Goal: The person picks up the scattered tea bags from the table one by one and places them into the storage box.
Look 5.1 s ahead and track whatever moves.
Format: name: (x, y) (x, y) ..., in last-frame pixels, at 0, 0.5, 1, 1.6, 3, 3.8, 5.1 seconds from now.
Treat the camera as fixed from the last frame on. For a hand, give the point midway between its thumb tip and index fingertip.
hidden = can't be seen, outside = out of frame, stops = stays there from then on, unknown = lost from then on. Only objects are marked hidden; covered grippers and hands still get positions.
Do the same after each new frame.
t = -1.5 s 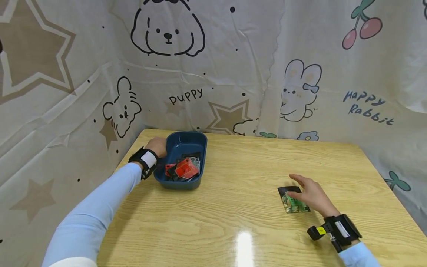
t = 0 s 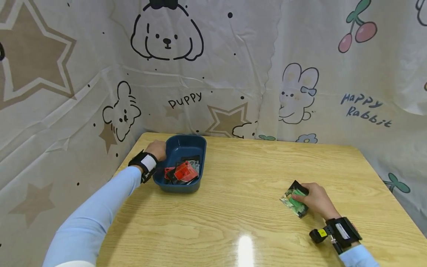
green and black tea bag: (296, 199) (290, 191) (280, 183) (270, 178) (248, 171) (238, 167) (221, 163)
right hand: (285, 190) (283, 184) (274, 177) (264, 175) (242, 165) (232, 163) (216, 159)

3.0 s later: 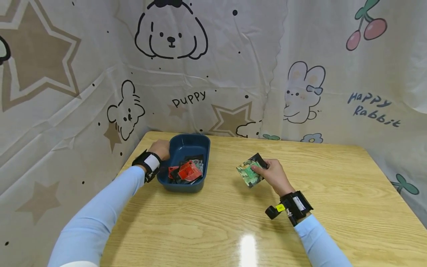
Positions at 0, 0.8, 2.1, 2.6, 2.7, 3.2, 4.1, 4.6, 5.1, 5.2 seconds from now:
green and black tea bag: (252, 171) (243, 167) (226, 163) (219, 161) (217, 162) (208, 162) (196, 163) (192, 163) (178, 174) (178, 174)
right hand: (246, 165) (236, 163) (220, 159) (213, 158) (212, 157) (203, 158) (193, 158) (189, 158) (191, 147) (193, 146)

